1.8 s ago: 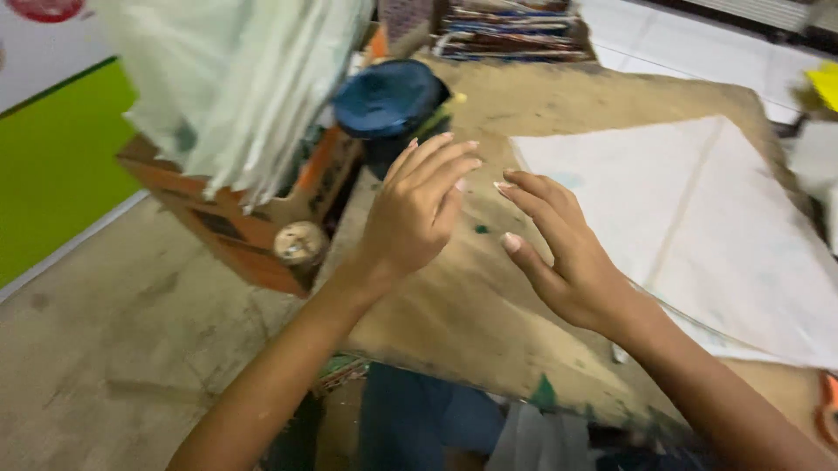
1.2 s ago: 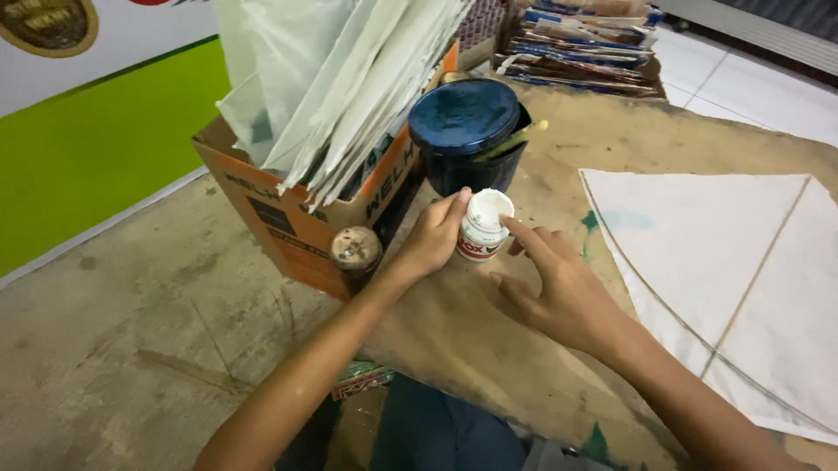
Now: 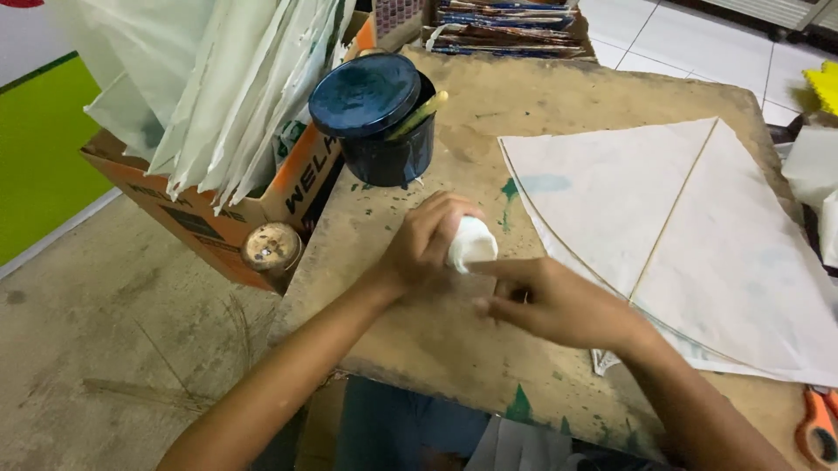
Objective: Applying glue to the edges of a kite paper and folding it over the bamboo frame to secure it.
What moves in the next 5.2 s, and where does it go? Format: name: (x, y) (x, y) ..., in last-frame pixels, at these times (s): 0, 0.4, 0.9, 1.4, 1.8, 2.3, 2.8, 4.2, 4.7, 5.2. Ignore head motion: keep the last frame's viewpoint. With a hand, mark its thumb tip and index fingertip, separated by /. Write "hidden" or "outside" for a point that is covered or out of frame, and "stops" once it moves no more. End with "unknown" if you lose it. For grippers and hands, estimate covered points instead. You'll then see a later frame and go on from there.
small white glue jar with red label: (470, 246) (427, 209) stops
white paper kite with bamboo frame: (668, 242) (668, 242) (668, 242) (676, 243) (677, 240) (682, 243) (686, 243) (663, 254) (643, 233) (649, 224)
left hand: (460, 219)/(479, 219) (385, 173)/(391, 139) (556, 211)/(558, 207) (520, 226)/(545, 189) (510, 226)/(536, 189) (492, 221)/(514, 189) (477, 205)/(499, 175) (485, 209)/(494, 185) (483, 204)/(498, 182) (457, 222)/(477, 201)
right hand: (488, 309)/(467, 274) (567, 294)/(554, 242) (570, 306)/(564, 272) (589, 301)/(582, 265) (580, 292)/(585, 243) (592, 312)/(580, 256) (534, 234)/(534, 191) (624, 248)/(626, 211) (640, 247)/(632, 197) (525, 280)/(508, 235)

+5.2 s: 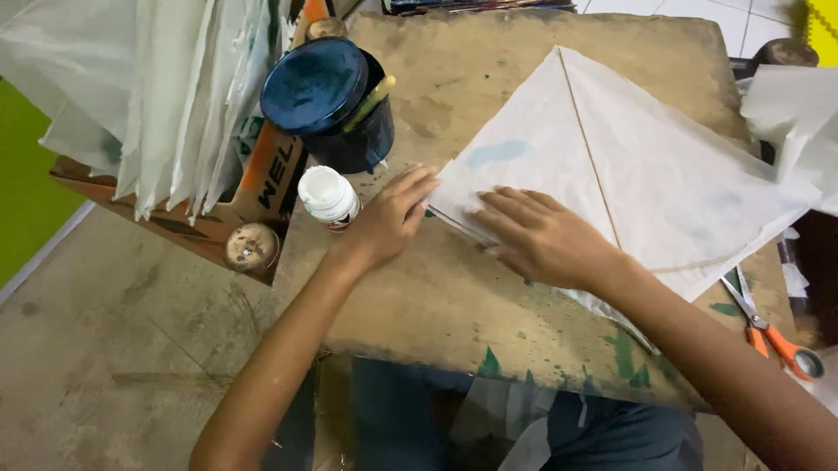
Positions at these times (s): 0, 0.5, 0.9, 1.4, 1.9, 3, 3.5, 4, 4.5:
small white glue jar with red label: (329, 198) (329, 198) (329, 198) (329, 198) (329, 198) (329, 198) (329, 198) (315, 200) (377, 225)
left hand: (421, 204)/(439, 181) (403, 227)/(414, 191) (403, 230)/(417, 194) (410, 225)/(418, 193) (412, 226)/(423, 194) (418, 225)/(422, 191) (358, 219)/(363, 192) (273, 187)/(287, 168) (372, 219)/(388, 198)
right hand: (486, 255)/(468, 214) (433, 258)/(425, 209) (429, 255)/(426, 205) (469, 279)/(467, 231) (445, 266)/(441, 216) (519, 276)/(502, 229) (418, 252)/(401, 205) (332, 239)/(307, 191) (387, 278)/(375, 245)

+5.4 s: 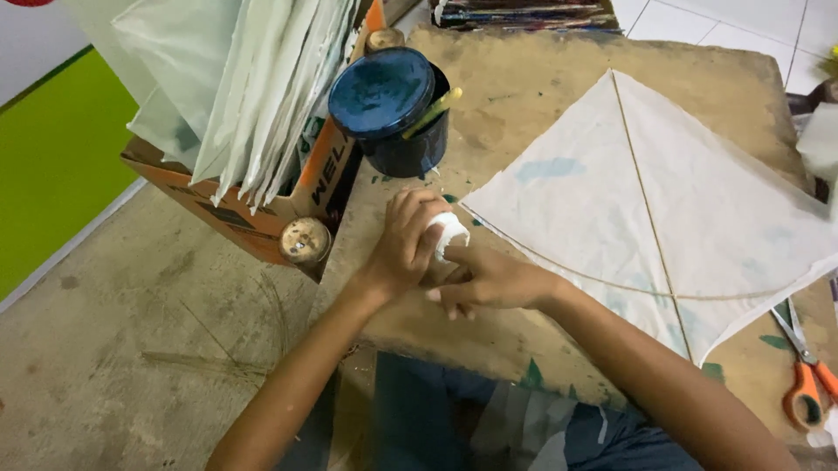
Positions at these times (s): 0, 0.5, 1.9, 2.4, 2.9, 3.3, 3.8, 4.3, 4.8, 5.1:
small white glue jar with red label: (446, 237) (386, 201) stops
left hand: (440, 230)/(451, 212) (362, 181)/(372, 143) (484, 234)/(491, 196) (479, 237)/(485, 198) (464, 228)/(470, 193) (432, 226)/(451, 191) stops
right hand: (430, 297)/(416, 267) (534, 254)/(516, 207) (532, 300)/(522, 252) (578, 329)/(569, 286) (521, 296)/(515, 244) (458, 258)/(463, 209) (472, 253)/(474, 197) (461, 261)/(463, 208) (467, 254)/(466, 198) (462, 258)/(464, 205)

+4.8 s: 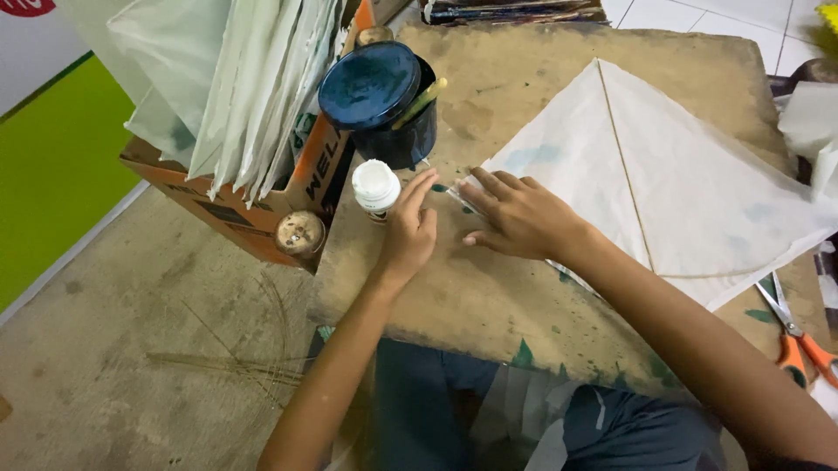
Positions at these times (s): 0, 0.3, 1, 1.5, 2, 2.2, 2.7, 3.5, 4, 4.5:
white paper kite with bamboo frame: (639, 190) (635, 192) (637, 193) (637, 202) (651, 204) (658, 202) (670, 196) (665, 189) (671, 201) (674, 199)
left hand: (424, 209)/(440, 174) (425, 208)/(440, 174) (427, 211)/(443, 177) (449, 222)/(466, 202) (476, 230)/(478, 215) (486, 230)/(489, 219) (461, 229)/(477, 216) (466, 230)/(481, 204) (497, 257)/(516, 234) (495, 254)/(513, 233)
right hand: (460, 240)/(458, 186) (456, 244)/(457, 193) (479, 242)/(475, 188) (557, 201)/(533, 177) (606, 241)/(605, 206) (619, 236)/(614, 203) (562, 275)/(549, 231) (569, 303)/(553, 251) (548, 304)/(531, 255) (591, 293)/(565, 266)

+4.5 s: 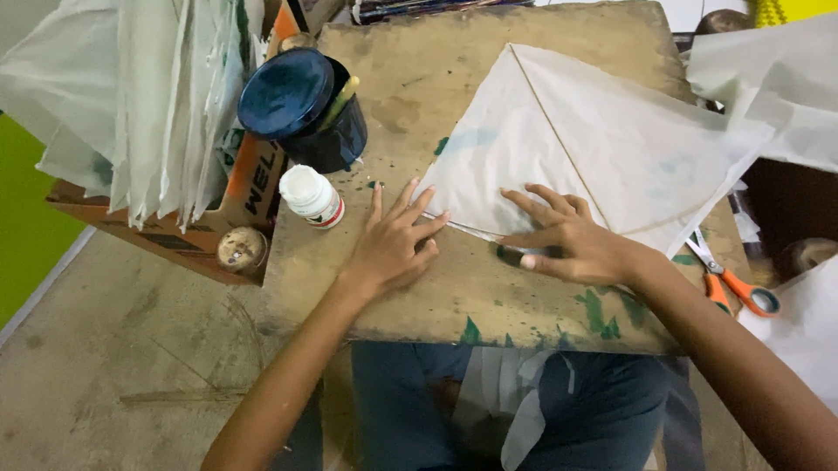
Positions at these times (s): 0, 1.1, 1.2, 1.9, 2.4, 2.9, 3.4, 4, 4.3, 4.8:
white paper kite with bamboo frame: (580, 164) (573, 162) (576, 162) (577, 163) (583, 161) (574, 164) (564, 164) stops
left hand: (431, 242)/(447, 219) (427, 220)/(442, 186) (430, 214)/(444, 179) (435, 210)/(440, 205) (429, 223)/(437, 185) (379, 209)/(402, 190) (359, 213)/(374, 175) (358, 212)/(371, 172) (358, 213)/(373, 175) (397, 206)/(391, 186)
right hand: (517, 265)/(495, 243) (549, 235)/(542, 186) (545, 243)/(535, 197) (555, 227)/(532, 187) (544, 236)/(514, 204) (477, 253)/(463, 220) (401, 242)/(397, 207) (407, 243)/(401, 203) (404, 243)/(391, 188) (569, 283)/(556, 225)

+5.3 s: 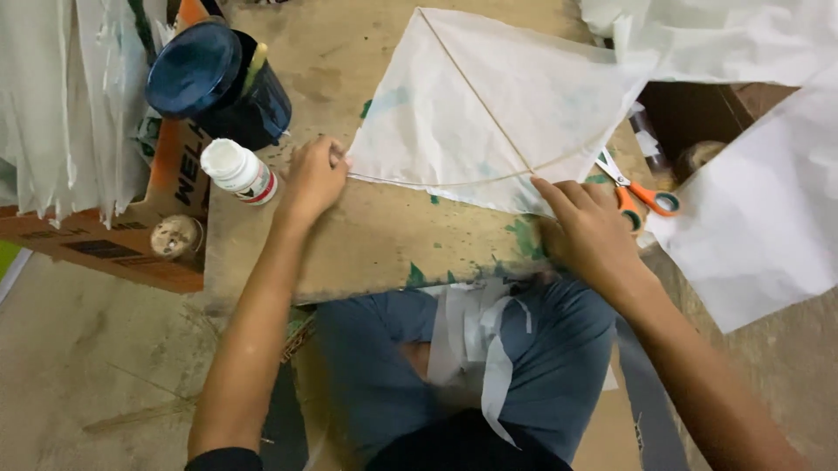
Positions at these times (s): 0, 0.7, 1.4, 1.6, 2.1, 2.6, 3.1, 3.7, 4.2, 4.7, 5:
left hand: (344, 162)/(343, 153) (329, 147)/(331, 146) (345, 157)/(324, 131) (422, 186)/(417, 157) (475, 209)/(476, 197) (475, 198)/(479, 191) (512, 205)/(502, 189) (435, 185)/(438, 167) (424, 205)/(427, 185) (423, 193)/(425, 184) (425, 202)/(428, 182)
right hand: (547, 224)/(538, 184) (539, 218)/(532, 190) (544, 211)/(535, 189) (544, 212)/(535, 187) (536, 215)/(535, 181) (539, 215)/(535, 177) (541, 214)/(546, 166) (492, 220)/(484, 172) (484, 204)/(472, 166) (477, 206)/(464, 170) (475, 196)/(470, 165)

